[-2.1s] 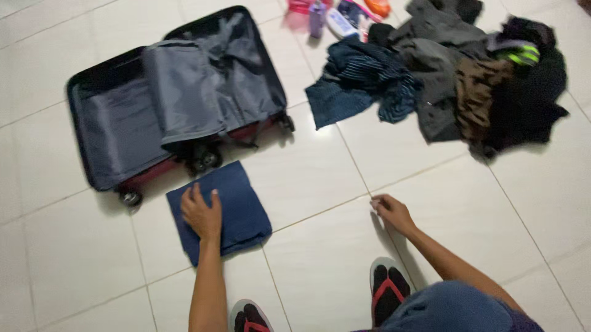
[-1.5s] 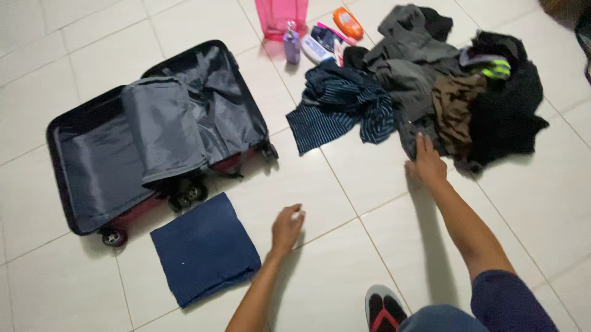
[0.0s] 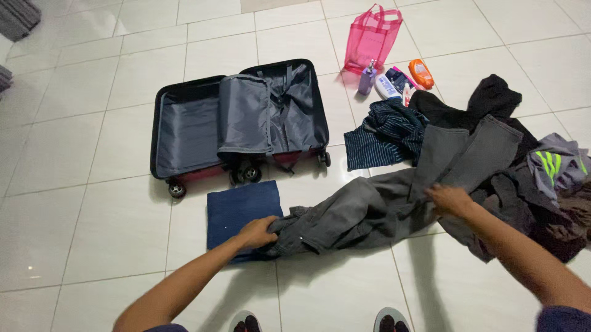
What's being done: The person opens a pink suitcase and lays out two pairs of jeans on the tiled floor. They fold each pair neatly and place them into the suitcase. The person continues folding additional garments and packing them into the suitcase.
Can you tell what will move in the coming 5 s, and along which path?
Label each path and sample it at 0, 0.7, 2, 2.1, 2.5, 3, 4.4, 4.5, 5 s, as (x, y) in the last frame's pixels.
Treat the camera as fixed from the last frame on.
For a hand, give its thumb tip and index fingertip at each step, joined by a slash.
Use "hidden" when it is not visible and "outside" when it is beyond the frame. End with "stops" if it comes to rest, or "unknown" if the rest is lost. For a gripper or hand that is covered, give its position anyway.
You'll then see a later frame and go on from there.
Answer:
dark grey jeans: (374, 210) (372, 210) (330, 230) (329, 231) (328, 229) (328, 237) (332, 221) (335, 225) (337, 223)
left hand: (273, 238)/(275, 219) (267, 243)/(269, 232) (254, 243)/(253, 221) (255, 245)/(251, 220) (264, 235)/(255, 235) (249, 215)/(241, 214) (244, 180)/(242, 175) (260, 198)/(251, 183) (271, 259)/(265, 247)
right hand: (433, 214)/(423, 188) (421, 206)/(424, 194) (461, 280)/(456, 267) (447, 277)/(443, 265) (400, 197)/(384, 184) (484, 194)/(488, 197) (450, 207)/(460, 190) (439, 214)/(448, 196) (429, 291)/(421, 277)

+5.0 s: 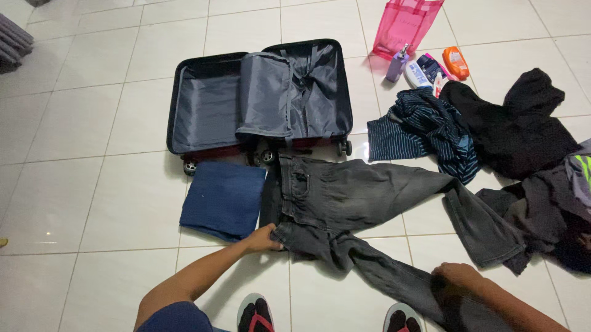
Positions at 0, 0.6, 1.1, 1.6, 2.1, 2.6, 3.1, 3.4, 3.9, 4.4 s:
dark grey jeans: (351, 217) (354, 226) (354, 227) (354, 232) (358, 235) (365, 236) (366, 249) (367, 244) (364, 224) (360, 224)
left hand: (281, 248)/(276, 235) (267, 224)/(266, 229) (264, 230)/(259, 213) (255, 227)/(246, 213) (272, 244)/(257, 230) (244, 224)/(235, 214) (277, 202)/(261, 199) (274, 190)/(269, 190) (257, 163)/(248, 161) (254, 237)/(236, 230)
right hand: (441, 292)/(434, 277) (446, 264)/(466, 277) (438, 279)/(449, 273) (442, 270)/(455, 272) (461, 235)/(472, 218) (485, 232)/(492, 216) (478, 238)/(485, 221) (478, 238)/(479, 218) (509, 210)/(521, 191) (508, 286)/(527, 294)

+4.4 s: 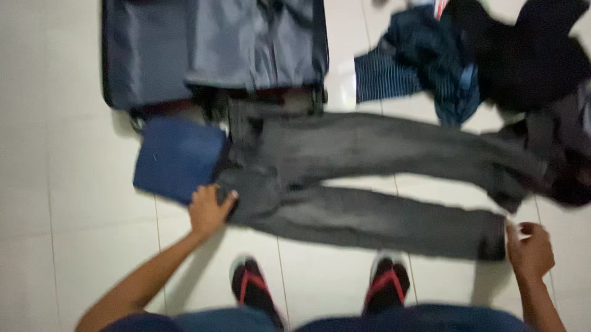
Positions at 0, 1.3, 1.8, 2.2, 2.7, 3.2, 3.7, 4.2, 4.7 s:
dark grey jeans: (351, 171) (354, 201) (357, 191) (361, 183) (368, 187) (361, 188) (362, 189) (364, 173) (371, 171)
left hand: (237, 195)/(217, 189) (204, 202)/(205, 208) (207, 203)/(202, 202) (225, 205)/(215, 190) (244, 245)/(251, 204) (235, 235)/(248, 221) (214, 233)/(223, 227) (223, 161)/(225, 152) (234, 152)/(233, 146)
right hand: (503, 222)/(521, 227) (530, 255)/(529, 258) (526, 252)/(534, 252) (508, 174)/(535, 176) (516, 194)/(548, 193) (489, 248)/(496, 232) (515, 263)/(518, 259) (528, 169)/(538, 161) (539, 173)/(548, 166)

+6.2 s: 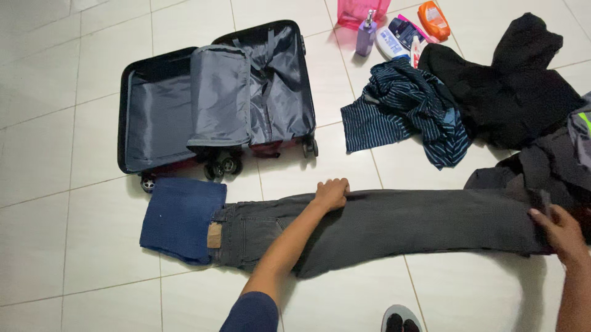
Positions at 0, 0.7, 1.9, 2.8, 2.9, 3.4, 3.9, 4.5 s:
dark grey jeans: (374, 224) (390, 242) (393, 251) (392, 252) (392, 252) (392, 252) (391, 245) (394, 250)
left hand: (342, 198)/(346, 190) (319, 230)/(304, 204) (290, 199)/(286, 187) (363, 238)/(355, 214) (336, 223)/(322, 199) (292, 204)/(277, 183) (345, 229)/(335, 200) (374, 269)/(373, 238)
right hand: (523, 205)/(539, 205) (548, 244)/(569, 247) (564, 268)/(588, 274) (380, 256)/(388, 231) (413, 254)/(426, 229) (536, 273)/(576, 267) (538, 278)/(573, 296) (562, 278)/(585, 287)

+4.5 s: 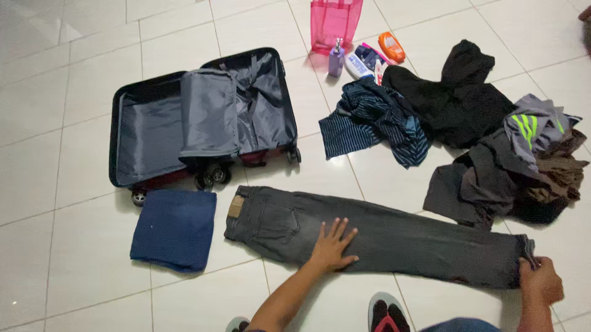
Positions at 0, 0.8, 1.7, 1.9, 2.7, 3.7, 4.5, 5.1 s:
dark grey jeans: (374, 237) (374, 236) (357, 231) (353, 227) (358, 227) (351, 224) (337, 224) (327, 220)
left hand: (357, 259)/(355, 230) (320, 212)/(317, 200) (415, 232)/(415, 237) (413, 233)/(407, 220) (411, 246)/(415, 225) (410, 258)/(405, 226) (375, 220)/(371, 211) (349, 229)/(339, 216)
right hand: (518, 253)/(537, 259) (512, 251)/(530, 253) (426, 252)/(429, 241) (410, 254)/(413, 243) (418, 254)/(432, 233) (453, 246)/(464, 242) (382, 249)/(390, 229) (375, 266)/(382, 232)

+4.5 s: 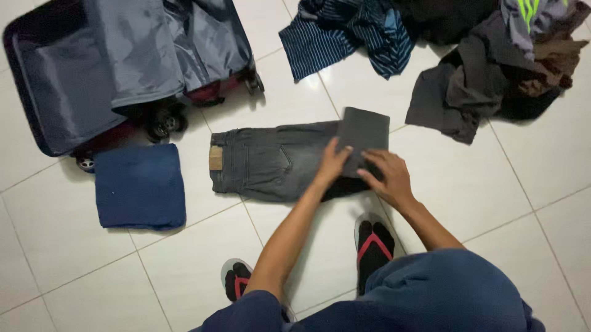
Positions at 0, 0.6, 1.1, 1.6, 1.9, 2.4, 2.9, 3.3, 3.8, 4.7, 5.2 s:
dark grey jeans: (309, 159) (300, 157) (300, 159) (296, 168) (293, 168) (299, 162) (355, 160) (322, 161) (312, 160) (306, 166) (301, 154)
left hand: (350, 146)/(345, 136) (324, 159)/(313, 148) (315, 160)/(308, 148) (331, 166)/(321, 142) (331, 176)/(313, 146) (330, 182)/(313, 156) (377, 156)/(374, 145) (308, 156)/(298, 147) (280, 151)/(275, 146) (276, 153)/(262, 140) (330, 177)/(320, 152)
right hand: (359, 175)/(365, 153) (354, 191)/(358, 157) (350, 186)/(355, 154) (346, 179)/(349, 151) (348, 175)/(353, 147) (363, 162)/(373, 154) (413, 153)/(415, 133) (339, 175)/(343, 149) (336, 200)/(330, 164) (339, 144)/(340, 118) (342, 165)/(352, 163)

